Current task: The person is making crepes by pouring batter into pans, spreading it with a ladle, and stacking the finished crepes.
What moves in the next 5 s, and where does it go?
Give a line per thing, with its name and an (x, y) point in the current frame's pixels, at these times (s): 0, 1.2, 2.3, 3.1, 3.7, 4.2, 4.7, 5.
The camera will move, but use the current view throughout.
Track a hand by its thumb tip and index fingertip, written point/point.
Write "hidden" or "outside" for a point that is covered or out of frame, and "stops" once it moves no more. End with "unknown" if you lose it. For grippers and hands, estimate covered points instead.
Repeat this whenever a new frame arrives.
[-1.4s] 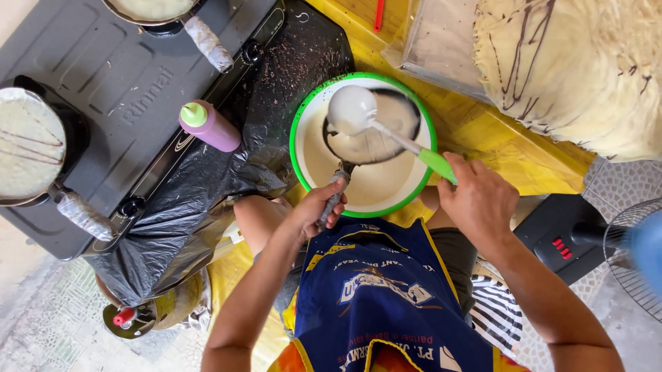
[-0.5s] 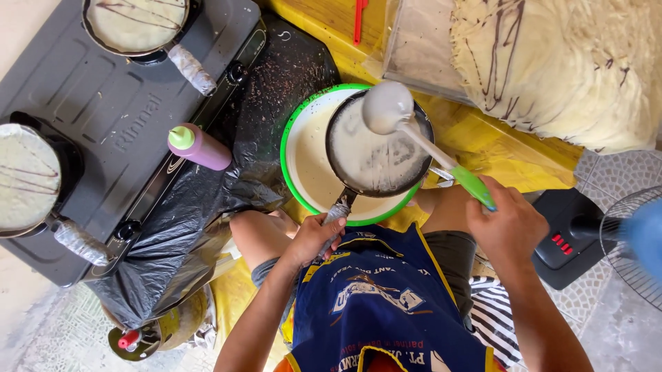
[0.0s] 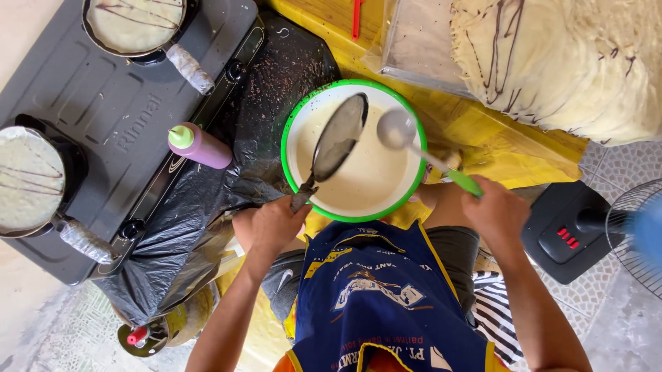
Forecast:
small black frying pan with wrapped handle: (340, 137) (343, 148) (137, 11) (139, 20) stops
small black frying pan with wrapped handle: (134, 19) (134, 19) (408, 6) (522, 45) (320, 78) (273, 142) (272, 142) (222, 156)
ladle with green handle: (426, 156) (405, 208) stops
thin crepe with chocolate zigzag: (134, 19) (134, 19) (406, 8) (471, 31) (524, 50) (509, 56) (505, 59) (503, 62)
left hand: (311, 208)/(294, 215) (305, 208)/(295, 212) (185, 56)/(205, 70) (320, 189)/(338, 198) (398, 203)/(384, 188) (313, 239)/(311, 236) (312, 243)/(312, 238) (280, 260)/(279, 252)
right hand: (469, 192)/(471, 181) (334, 132)/(333, 116) (467, 120)/(444, 118) (555, 137)/(572, 104) (388, 185)/(372, 194) (536, 78)/(542, 74) (540, 76)/(545, 75) (457, 98)/(468, 81)

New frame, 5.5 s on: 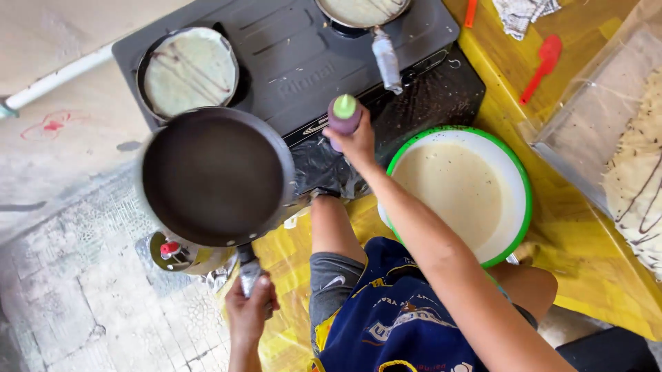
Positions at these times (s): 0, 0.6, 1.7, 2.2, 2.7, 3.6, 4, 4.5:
small black frying pan with wrapped handle: (215, 177) (452, 215) (217, 155) (419, 170) (445, 170) (452, 166) (469, 143) (486, 200)
ladle with green handle: (487, 273) (487, 273) (487, 273) (472, 256) (547, 240) (565, 187) (552, 212) (543, 213)
purple squeeze bottle with green cap: (344, 120) (503, 225) (339, 122) (343, 125) stops
left hand: (267, 278)/(268, 279) (410, 271)/(397, 277) (291, 270)/(286, 268) (387, 245)/(370, 254) (395, 222)/(371, 220) (408, 218)/(404, 235) (434, 226)/(429, 233) (445, 235)/(424, 244)
right hand: (326, 134)/(355, 106) (477, 233)/(496, 197) (328, 142)/(352, 105) (480, 273)/(487, 276) (585, 279)/(587, 270) (597, 253)/(596, 229) (607, 283)/(593, 255) (559, 267)/(565, 245)

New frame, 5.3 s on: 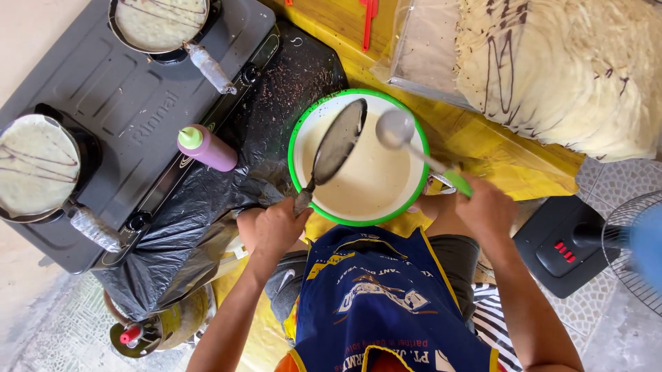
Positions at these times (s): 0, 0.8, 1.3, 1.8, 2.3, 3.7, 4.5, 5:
small black frying pan with wrapped handle: (339, 142) (329, 144) (335, 143) (368, 161) (360, 161) (47, 162) (35, 163) (35, 163)
small black frying pan with wrapped handle: (31, 167) (31, 167) (31, 167) (31, 167) (31, 167) (200, 85) (529, 76) (546, 46)
ladle with green handle: (424, 157) (409, 169) (421, 161) (397, 205) (394, 211) (405, 216) stops
thin crepe with chocolate zigzag: (33, 167) (33, 167) (33, 167) (33, 167) (33, 167) (200, 84) (412, 80) (514, 78)
left hand: (313, 211)/(290, 215) (316, 209)/(302, 226) (319, 209)/(307, 222) (319, 213)/(304, 213) (316, 216)/(302, 218) (90, 209)/(106, 215) (242, 222)/(275, 226) (318, 201)/(331, 200)
right hand: (459, 193)/(460, 176) (435, 211)/(437, 190) (444, 205)/(448, 187) (424, 223)/(416, 211) (411, 224)/(409, 210) (300, 177)/(273, 163) (534, 172)/(568, 144) (516, 143)/(536, 128)

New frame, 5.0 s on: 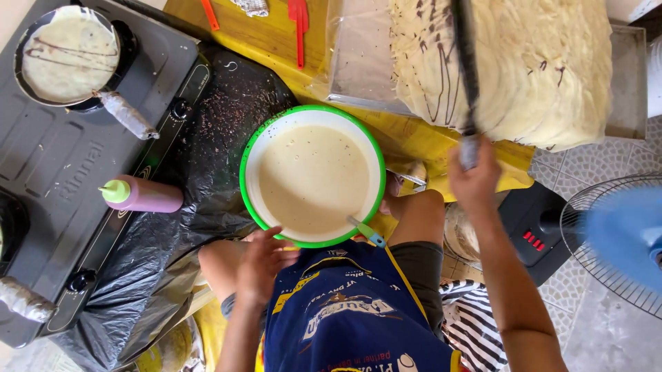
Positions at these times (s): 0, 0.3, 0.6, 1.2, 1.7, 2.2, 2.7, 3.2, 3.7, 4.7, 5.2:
small black frying pan with wrapped handle: (464, 52) (168, 160) outside (152, 233) (307, 192) (240, 185) (9, 299) (236, 179) (269, 167) (263, 175) (284, 150)
ladle with green handle: (363, 228) (363, 228) (363, 228) (363, 228) (363, 228) (363, 228) (363, 228) (360, 216) (372, 179) (287, 163) (280, 192)
purple squeeze bottle with green cap: (144, 195) (144, 195) (144, 195) (212, 187) (363, 218) (320, 174) (137, 194) (143, 195) stops
left hand: (264, 235)/(280, 230) (304, 258)/(290, 234) (174, 333)/(172, 326) (213, 307)/(217, 321) (308, 267)/(305, 276) (254, 278)/(257, 285) (164, 352)/(163, 346) (251, 264)/(244, 281) (256, 243)/(238, 255) (256, 245)/(271, 257) (273, 222)/(288, 238)
right hand: (452, 151)/(467, 135) (296, 226)/(271, 245) (189, 218)/(195, 193) (192, 205)/(205, 155) (330, 234)/(343, 191) (285, 183)/(301, 140) (138, 217)/(132, 173) (379, 220)/(385, 219) (417, 185)/(420, 187) (372, 187)/(355, 170) (366, 212)/(348, 195)

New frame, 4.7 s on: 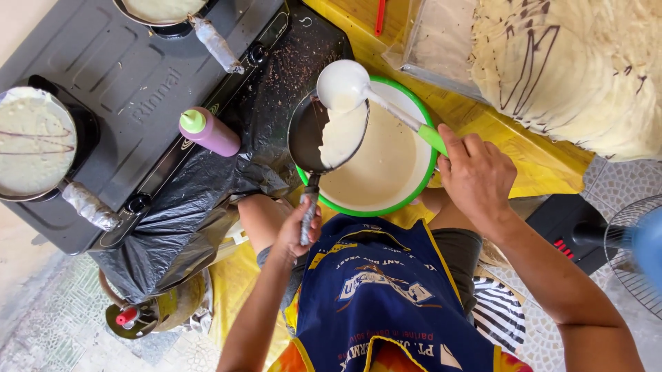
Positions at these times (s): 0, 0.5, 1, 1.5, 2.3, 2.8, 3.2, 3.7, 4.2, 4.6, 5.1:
small black frying pan with wrapped handle: (162, 5) (162, 5) (162, 5) (162, 5) (162, 5) (162, 5) (162, 5) outside outside outside outside
small black frying pan with wrapped handle: (328, 131) (356, 109) (375, 145) (382, 129) (352, 136) (362, 149) (355, 141) (346, 151) outside outside outside
ladle with green handle: (391, 109) (382, 135) (402, 136) (419, 149) (413, 178) (403, 195) (404, 193) (410, 196) (416, 198) stops
thin crepe with chocolate zigzag: (162, 5) (162, 5) (162, 5) (162, 5) (162, 5) (162, 5) (162, 5) outside outside outside outside
left hand: (310, 198)/(320, 213) (332, 178)/(340, 197) (348, 199)/(339, 212) (350, 207)/(345, 219) (307, 200)/(288, 208) (309, 206)/(305, 212) (314, 199)/(306, 204) (331, 204)/(326, 214) (214, 45)/(229, 59) (180, 31)/(221, 39) (297, 165)/(335, 186)
right hand: (452, 153)/(442, 132) (445, 174)/(433, 155) (442, 175)/(444, 154) (482, 184)/(474, 166) (441, 199)/(438, 186) (417, 204)/(413, 200) (416, 185)/(417, 181) (209, 30)/(214, 48) (365, 7)/outside (503, 62)/(487, 79) (581, 5)/outside

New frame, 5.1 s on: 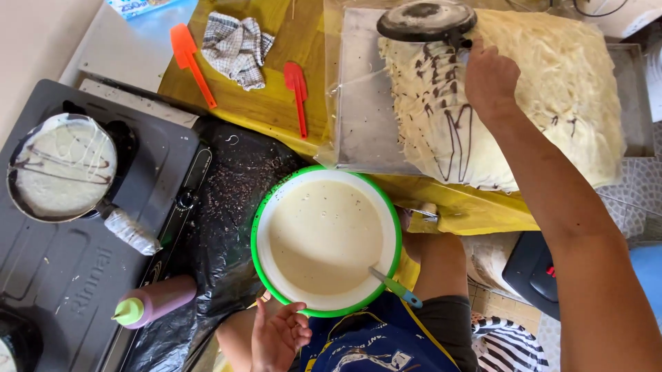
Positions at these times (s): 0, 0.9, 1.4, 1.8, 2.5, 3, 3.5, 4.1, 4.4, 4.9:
small black frying pan with wrapped handle: (426, 21) (384, 15) (282, 54) (278, 58) outside (397, 0) (297, 33) outside (182, 357) (325, 294)
purple squeeze bottle with green cap: (156, 300) (156, 300) (156, 300) (156, 300) (156, 300) (156, 300) (156, 300) (154, 298) (257, 294) (409, 310)
thin crepe with chocolate zigzag: (377, 88) (413, 48) (413, 48) (413, 45) (417, 39) (417, 43) (413, 49) (413, 49) (413, 49) hidden
left hand: (256, 300)/(303, 307) (338, 300)/(349, 304) (372, 147)/(358, 137) (358, 157)/(336, 156) (416, 67)/(401, 59) (414, 75)/(405, 66) (376, 142)/(355, 135) outside outside (335, 351)/(333, 366)
right hand: (485, 74)/(480, 33) (439, 60)/(443, 22) (360, 120)/(351, 156) (446, 45)/(414, 40) (438, 42)/(435, 44) (451, 56)/(439, 57) (444, 126)/(438, 122) (140, 334)/(155, 276) (228, 329)/(239, 273) (383, 333)/(380, 284)

